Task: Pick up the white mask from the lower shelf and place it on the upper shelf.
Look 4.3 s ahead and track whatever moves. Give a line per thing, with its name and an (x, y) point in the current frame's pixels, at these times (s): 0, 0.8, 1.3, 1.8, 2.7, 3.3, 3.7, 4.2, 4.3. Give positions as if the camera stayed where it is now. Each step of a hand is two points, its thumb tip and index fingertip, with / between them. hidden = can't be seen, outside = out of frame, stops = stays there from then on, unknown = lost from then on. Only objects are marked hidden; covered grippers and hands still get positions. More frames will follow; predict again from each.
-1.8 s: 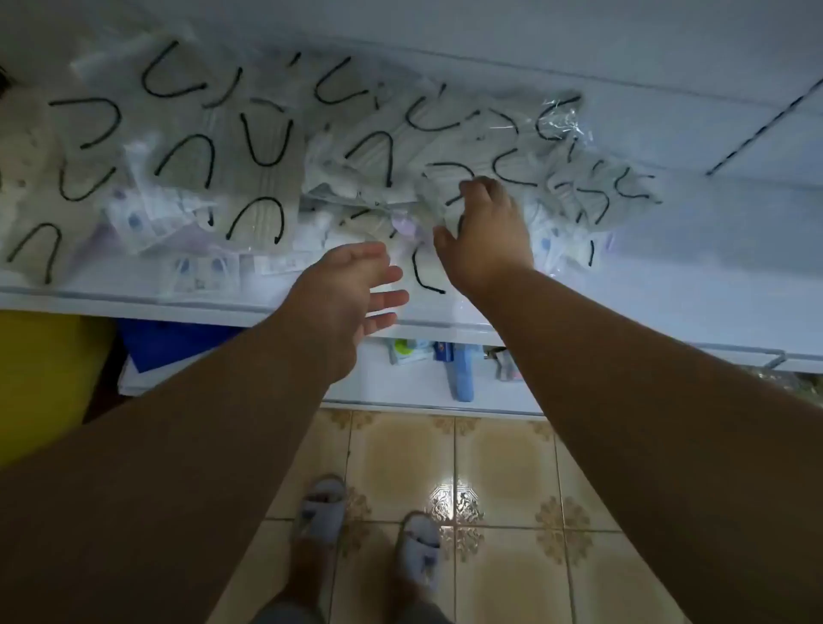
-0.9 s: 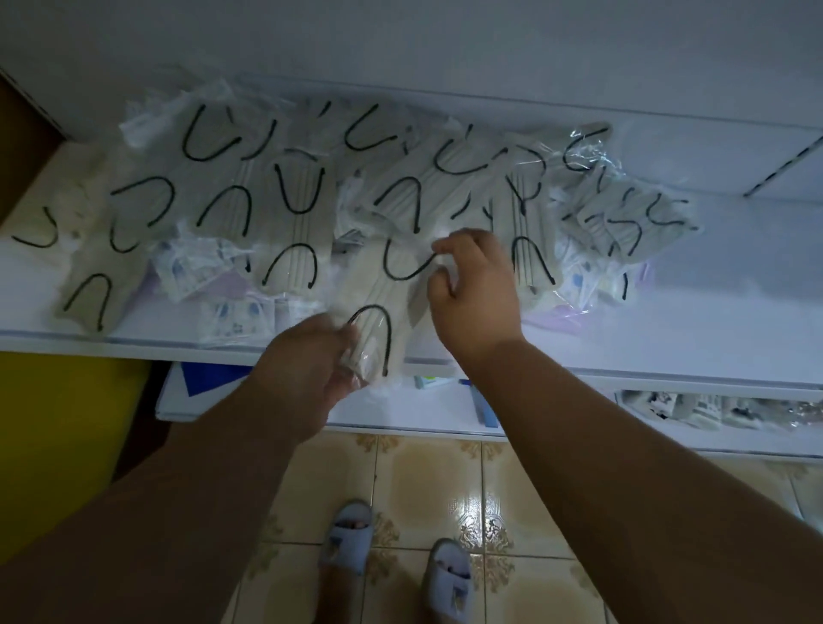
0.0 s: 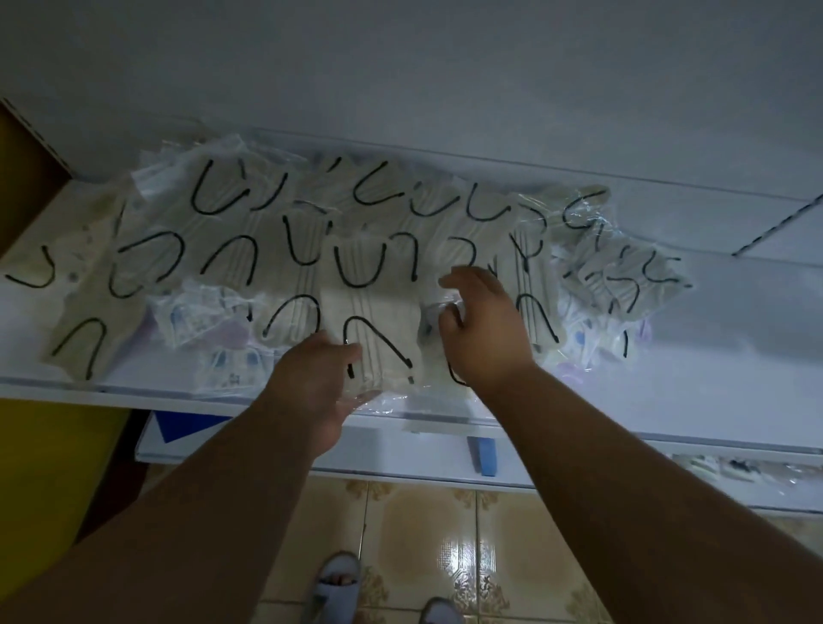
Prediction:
bunch of white masks with black loops: (369, 309) (365, 295) (315, 303) (327, 308) (340, 303) (335, 319) (371, 506) hidden hidden
left hand: (364, 345)/(365, 340) (318, 300)/(355, 303) (308, 318)/(298, 309) (315, 324)/(314, 319) (328, 331)/(328, 315) (328, 330)/(340, 324) (338, 513)/(332, 475) unknown
right hand: (451, 305)/(443, 280) (409, 294)/(385, 301) (379, 290)/(409, 245) (426, 278)/(460, 234) (450, 288)/(472, 273) (353, 363)/(346, 360) (416, 510)/(414, 531) unknown

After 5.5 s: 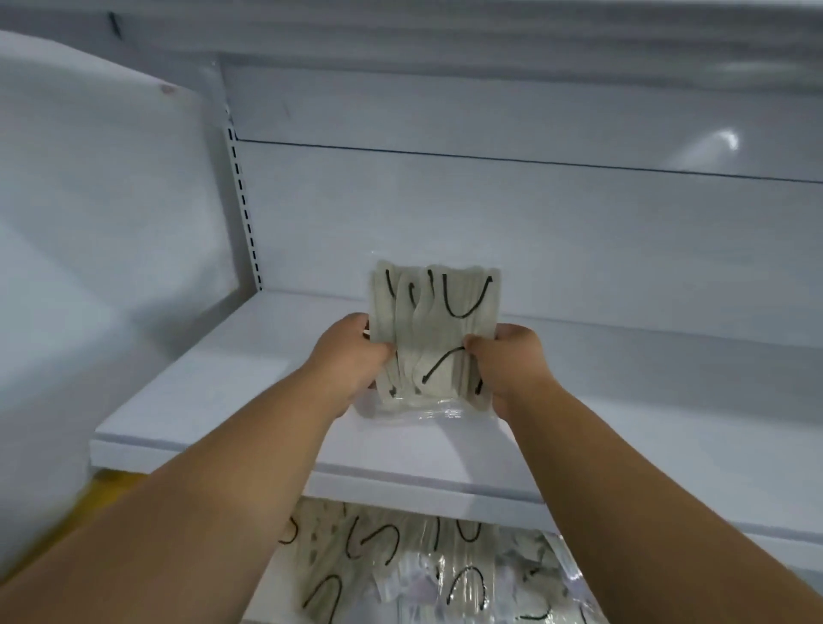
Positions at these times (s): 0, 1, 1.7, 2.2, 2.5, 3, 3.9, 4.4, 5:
bunch of white masks with black loops: (435, 337) (430, 351) (441, 360) stops
bunch of white masks with black loops: (632, 566) (632, 566) (632, 566) (632, 566) (626, 558) (616, 594) (638, 612) (644, 592) (641, 577)
left hand: (400, 345)/(399, 335) (421, 399)/(415, 373) outside outside outside (613, 613)/(611, 619) outside/(629, 616) (643, 611)/(629, 592) (622, 564)/(639, 586)
right hand: (475, 343)/(470, 351) (488, 369)/(499, 347) outside outside (607, 619)/(623, 571) (641, 618)/(622, 597) (674, 608)/outside (670, 559)/(672, 548) (676, 610)/(657, 622)

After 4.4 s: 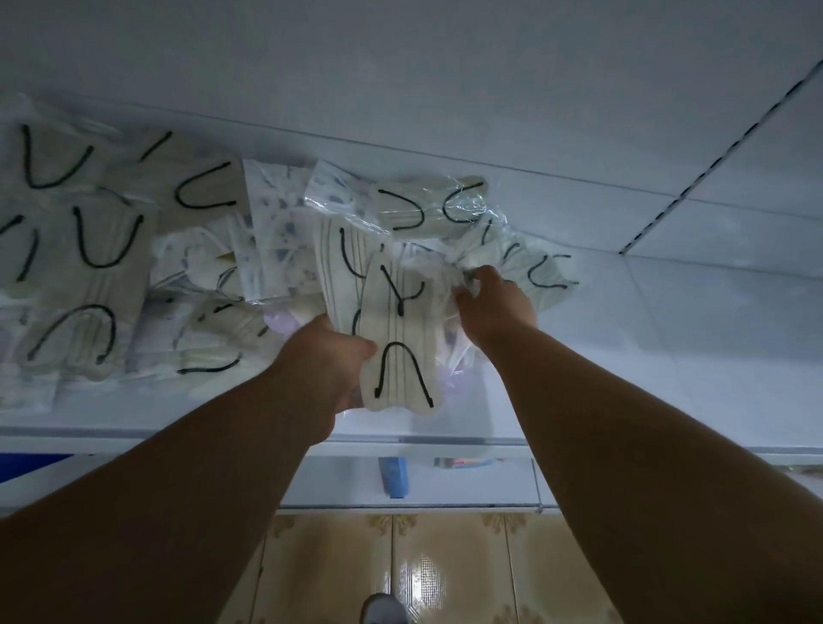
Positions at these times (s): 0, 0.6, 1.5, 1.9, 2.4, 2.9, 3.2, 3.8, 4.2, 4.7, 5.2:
bunch of white masks with black loops: (390, 322) (370, 294) (328, 265) (311, 281) (319, 346) (314, 425) outside hidden hidden hidden hidden
left hand: (376, 344)/(366, 323) (337, 273)/(376, 310) (316, 318)/(304, 302) (307, 335)/(295, 316) (291, 402)/(284, 370) (232, 531)/(229, 479) unknown
right hand: (460, 288)/(472, 278) (394, 327)/(380, 354) (403, 240)/(400, 255) (452, 214)/(440, 237) (346, 360)/(391, 345) (341, 502)/(356, 462) unknown

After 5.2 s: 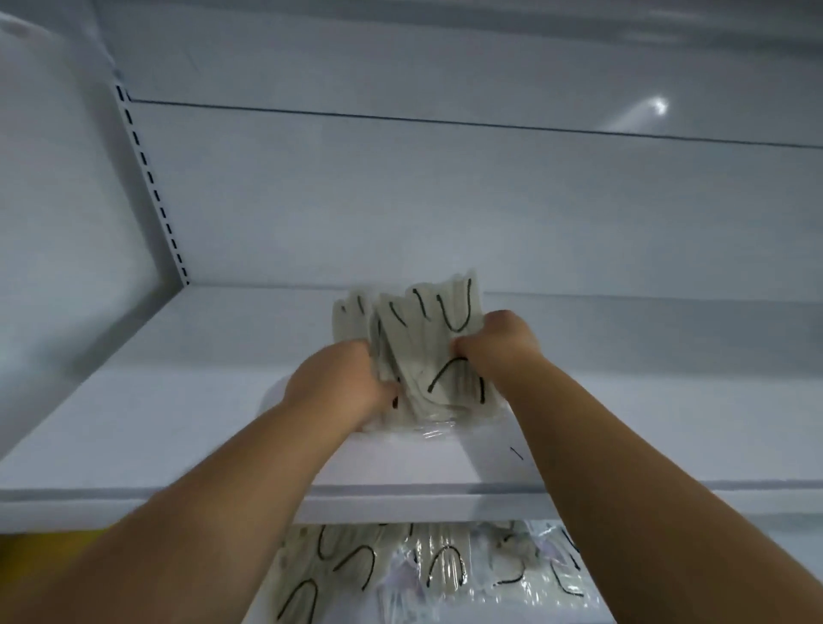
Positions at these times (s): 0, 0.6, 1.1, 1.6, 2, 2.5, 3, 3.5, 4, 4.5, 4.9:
bunch of white masks with black loops: (444, 547) (444, 547) (444, 547) (444, 547) (444, 547) (445, 535) (364, 560) (329, 558) (345, 548) stops
left hand: (396, 382)/(365, 379) (400, 413)/(423, 386) outside outside outside/(468, 617) (431, 569)/(413, 560) (365, 578)/(371, 567) (316, 595)/(316, 585) (345, 579)/(343, 564) (347, 580)/(347, 580) (336, 558)/(344, 561)
right hand: (459, 343)/(469, 348) (481, 353)/(485, 332) outside/(708, 608) outside (505, 597)/(504, 591) (463, 562)/(462, 560) (395, 571)/(385, 568) (387, 550)/(387, 551) (405, 512)/(422, 492) (404, 517)/(410, 512) (400, 529)/(398, 529)

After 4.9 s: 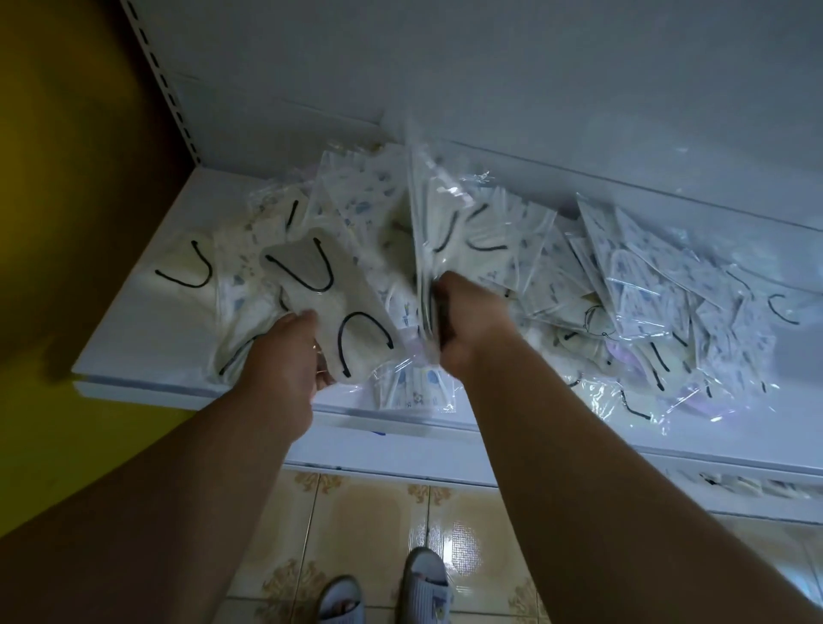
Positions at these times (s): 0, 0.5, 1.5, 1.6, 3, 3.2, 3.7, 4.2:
bunch of white masks with black loops: (334, 305) (349, 312) (170, 395) (174, 399) outside hidden hidden hidden
left hand: (318, 310)/(330, 316) (326, 355)/(319, 351) (168, 430)/(151, 435) (169, 429)/(147, 431) unknown
right hand: (423, 290)/(421, 290) (433, 303)/(445, 314) unknown

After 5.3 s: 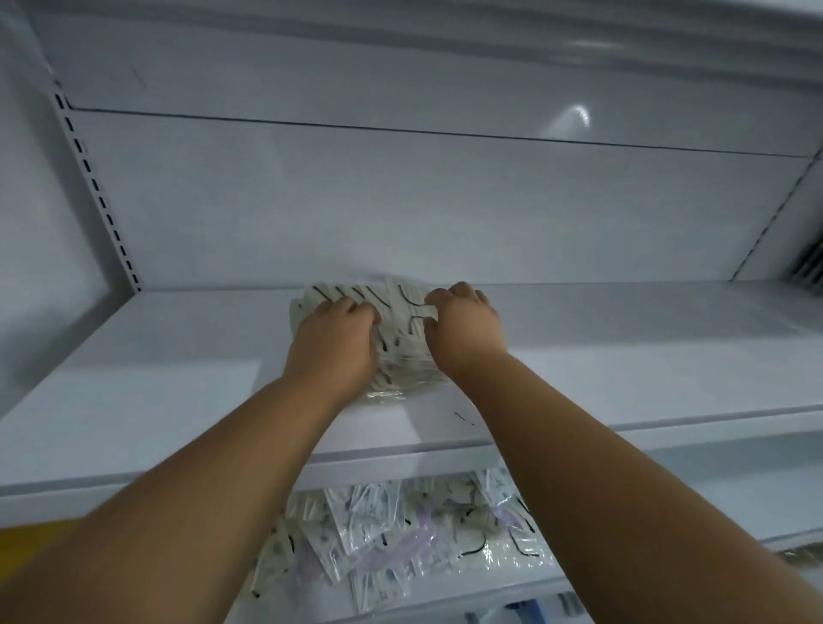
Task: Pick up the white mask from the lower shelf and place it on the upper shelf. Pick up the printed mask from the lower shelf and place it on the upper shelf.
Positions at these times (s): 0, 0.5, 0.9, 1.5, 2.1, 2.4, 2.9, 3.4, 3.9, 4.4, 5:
bunch of blue-printed masks: (590, 486) (590, 486) (590, 486) (590, 486) (577, 478) (574, 482) (576, 480) (542, 513) (483, 515) (455, 506) (468, 502)
left hand: (365, 328)/(373, 316) (605, 536)/(608, 503) (632, 621)/(627, 586) (558, 560)/(556, 540) (555, 506)/(536, 496) (571, 500)/(557, 501) (563, 502)/(569, 503) (527, 519)/(526, 517) (482, 515)/(475, 507) (459, 516)/(450, 513) (476, 517)/(469, 506)
right hand: (437, 317)/(432, 303) (658, 458)/(638, 424) (708, 566)/(689, 547) (582, 536)/(579, 521) (574, 509)/(563, 484) (581, 506)/(568, 496) (604, 493)/(605, 484) (559, 522)/(556, 518) (495, 515)/(499, 505) (497, 485)/(496, 456) (503, 498)/(501, 485)

